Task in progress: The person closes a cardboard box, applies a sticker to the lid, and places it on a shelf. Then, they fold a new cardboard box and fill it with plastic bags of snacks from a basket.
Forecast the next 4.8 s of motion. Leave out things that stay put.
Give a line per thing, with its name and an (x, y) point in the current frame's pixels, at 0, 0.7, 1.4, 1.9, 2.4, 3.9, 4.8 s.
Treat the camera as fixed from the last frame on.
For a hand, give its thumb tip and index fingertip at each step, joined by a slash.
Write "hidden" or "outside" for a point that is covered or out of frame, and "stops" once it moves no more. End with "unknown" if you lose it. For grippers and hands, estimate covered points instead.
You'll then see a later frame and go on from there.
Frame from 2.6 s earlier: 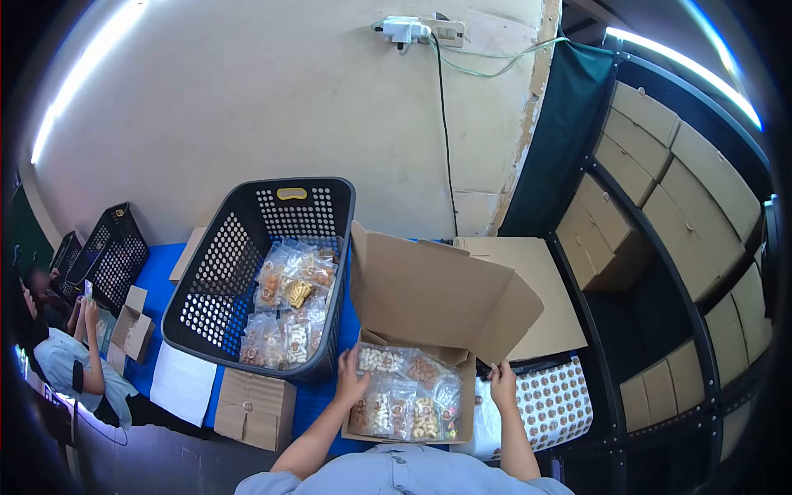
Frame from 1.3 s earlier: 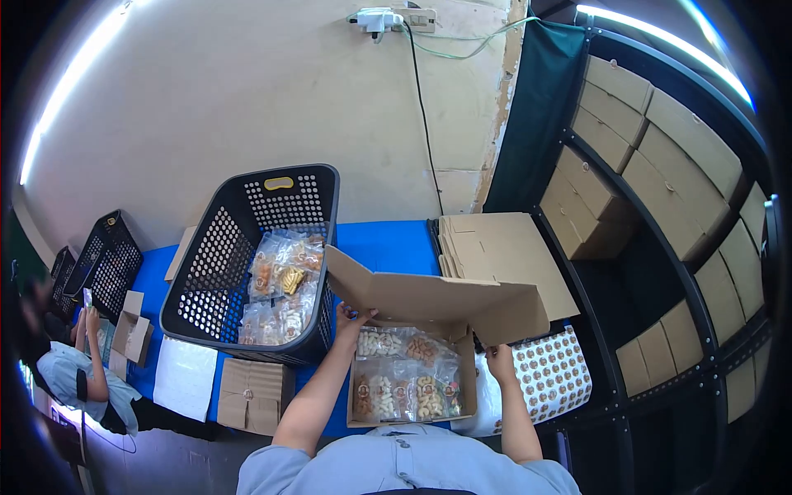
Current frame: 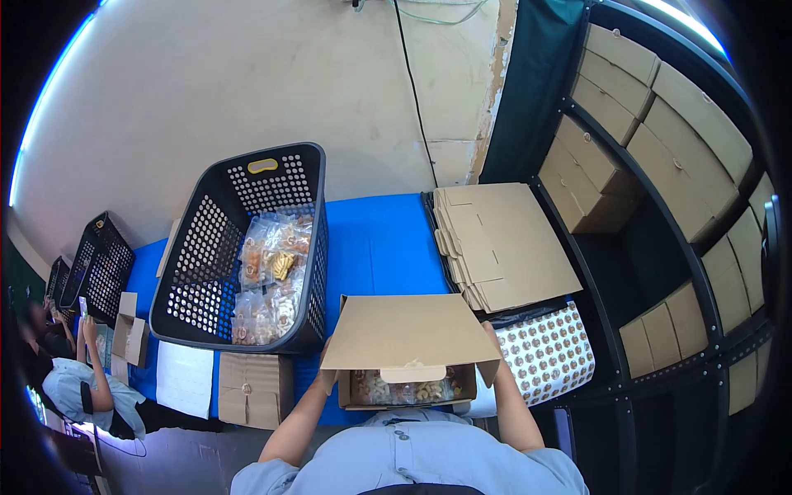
cardboard box of snack bags: (408, 350) (403, 342) (394, 317) stops
left hand: (345, 347)/(340, 331) (357, 363)/(342, 341) (336, 342)/(339, 340) (334, 338)/(343, 338) (351, 344)/(339, 339) (343, 340)/(341, 338) (344, 341)/(341, 337)
right hand: (468, 332)/(469, 325) (451, 339)/(461, 321) (404, 374)/(394, 340) (409, 373)/(394, 342) (398, 379)/(389, 342) (403, 367)/(390, 339) (400, 370)/(389, 343)

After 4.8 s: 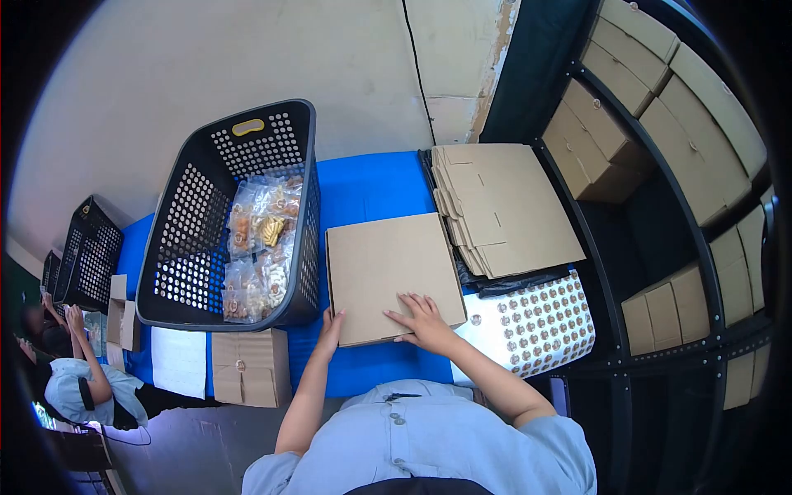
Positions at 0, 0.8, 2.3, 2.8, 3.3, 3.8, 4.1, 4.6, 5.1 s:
round sticker: hidden hidden (504, 371) (505, 371) (504, 373) (511, 373) (500, 346) (448, 356) (447, 358)
right hand: (400, 340)/(388, 312) (502, 364)/(509, 352) (502, 369)/(505, 366) (502, 369)/(504, 368) (502, 370)/(506, 369) (510, 370)/(512, 371) (505, 344)/(503, 340) (461, 365)/(457, 354) (457, 363)/(452, 361)

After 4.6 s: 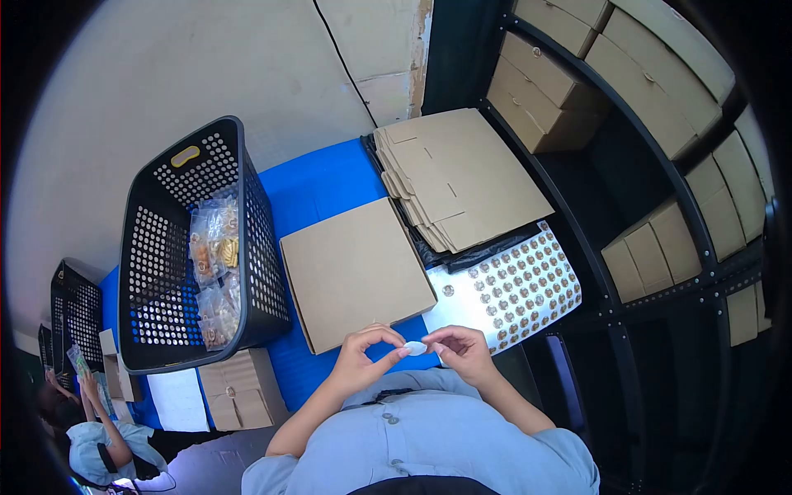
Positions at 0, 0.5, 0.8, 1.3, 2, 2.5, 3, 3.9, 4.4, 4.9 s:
round sticker: (415, 348) (414, 349) (400, 342) (403, 349) (402, 344) (394, 335) (391, 335) (373, 329) stops
left hand: (405, 353)/(402, 350) (403, 354)/(400, 354) (391, 346)/(387, 345) (394, 350)/(391, 349) (393, 348)/(391, 345) (394, 343)/(400, 339) (383, 338)/(392, 332) (368, 317)/(358, 299) (373, 321)/(358, 298) (374, 322)/(359, 299)
right hand: (430, 354)/(425, 344) (426, 353)/(421, 351) (425, 344)/(419, 336) (418, 357)/(414, 349) (413, 350)/(413, 345) (404, 351)/(403, 341) (397, 342)/(396, 338) (383, 335)/(377, 340) stops

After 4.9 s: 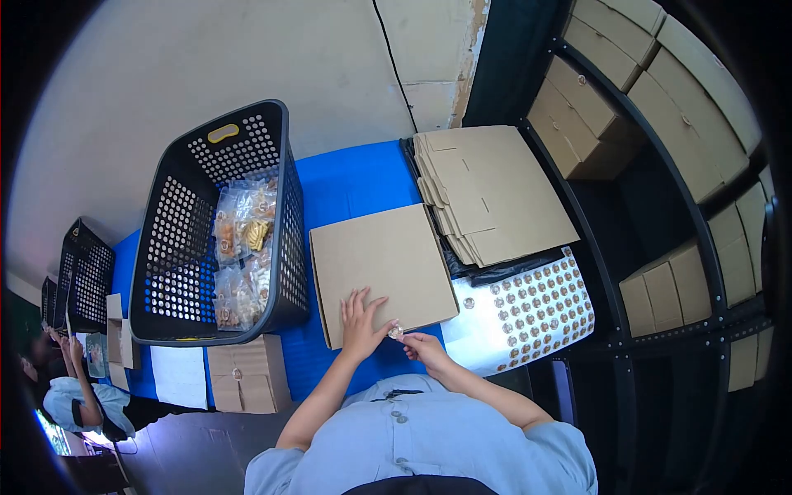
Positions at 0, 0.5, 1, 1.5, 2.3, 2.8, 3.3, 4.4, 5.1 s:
right hand: (401, 337)/(399, 341) (401, 338)/(400, 343) (399, 339)/(401, 343) (405, 331)/(403, 343) (395, 320)/(392, 338) stops

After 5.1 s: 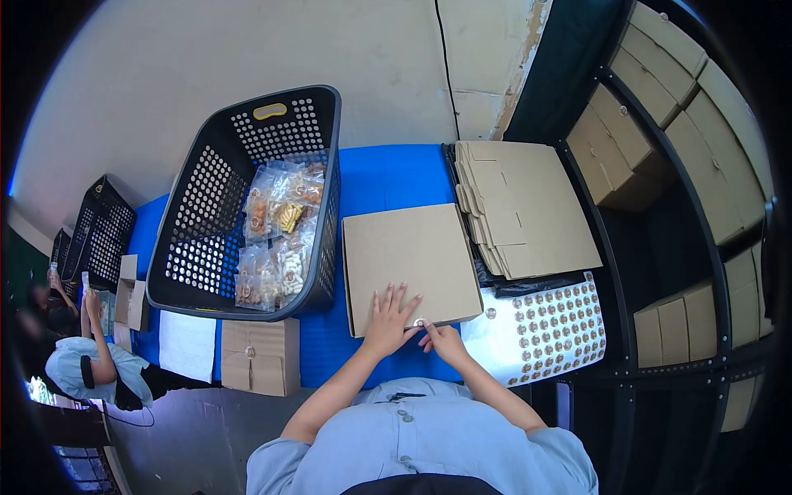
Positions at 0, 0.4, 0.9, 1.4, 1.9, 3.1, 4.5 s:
cardboard box of snack bags: (411, 269) (410, 268) (411, 269) (411, 270) (410, 269) (606, 283) (643, 246)
round sticker: (420, 323) (420, 323) (420, 322) (421, 323) (421, 323) (590, 334) (632, 239)
flat cardboard box blank: (528, 208) (528, 208) (528, 208) (528, 208) (528, 208) (528, 208) (552, 212)
left hand: (417, 328)/(421, 296) (417, 328)/(420, 296) (415, 328)/(419, 297) (420, 329)/(420, 297) (365, 322)/(347, 302) (557, 320)/(556, 276) (590, 276)/(595, 249)
right hand: (424, 323)/(423, 342) (422, 321)/(422, 342) (413, 321)/(415, 341) (446, 308)/(440, 329) (467, 308)/(475, 294) (626, 358)/(632, 347) (632, 294)/(648, 285)

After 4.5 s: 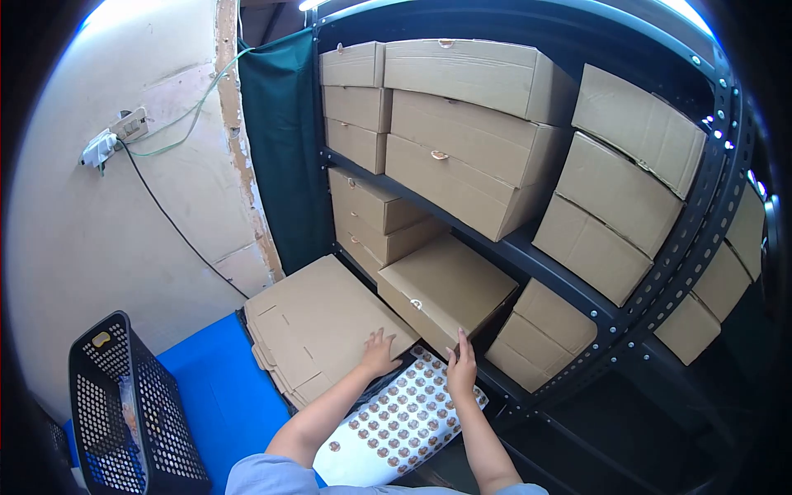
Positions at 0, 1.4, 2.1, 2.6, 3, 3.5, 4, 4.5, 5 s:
flat cardboard box blank: (329, 329) (286, 417) (197, 389) (197, 415) (247, 420) (243, 445) (237, 447) (240, 449) (229, 437)
left hand: (402, 360)/(394, 332) outside/(302, 474) (179, 485)/(170, 474) (161, 491)/(153, 472) (200, 459)/(179, 439) (217, 473)/(188, 457) outside outside outside
right hand: (451, 351)/(463, 330) (347, 428)/(346, 419) (263, 415)/(263, 389) (340, 399)/(341, 373) (351, 403)/(354, 400) (305, 445)/(303, 424) (293, 442)/(297, 434) (273, 380)/(270, 386) (266, 328)/(258, 330)

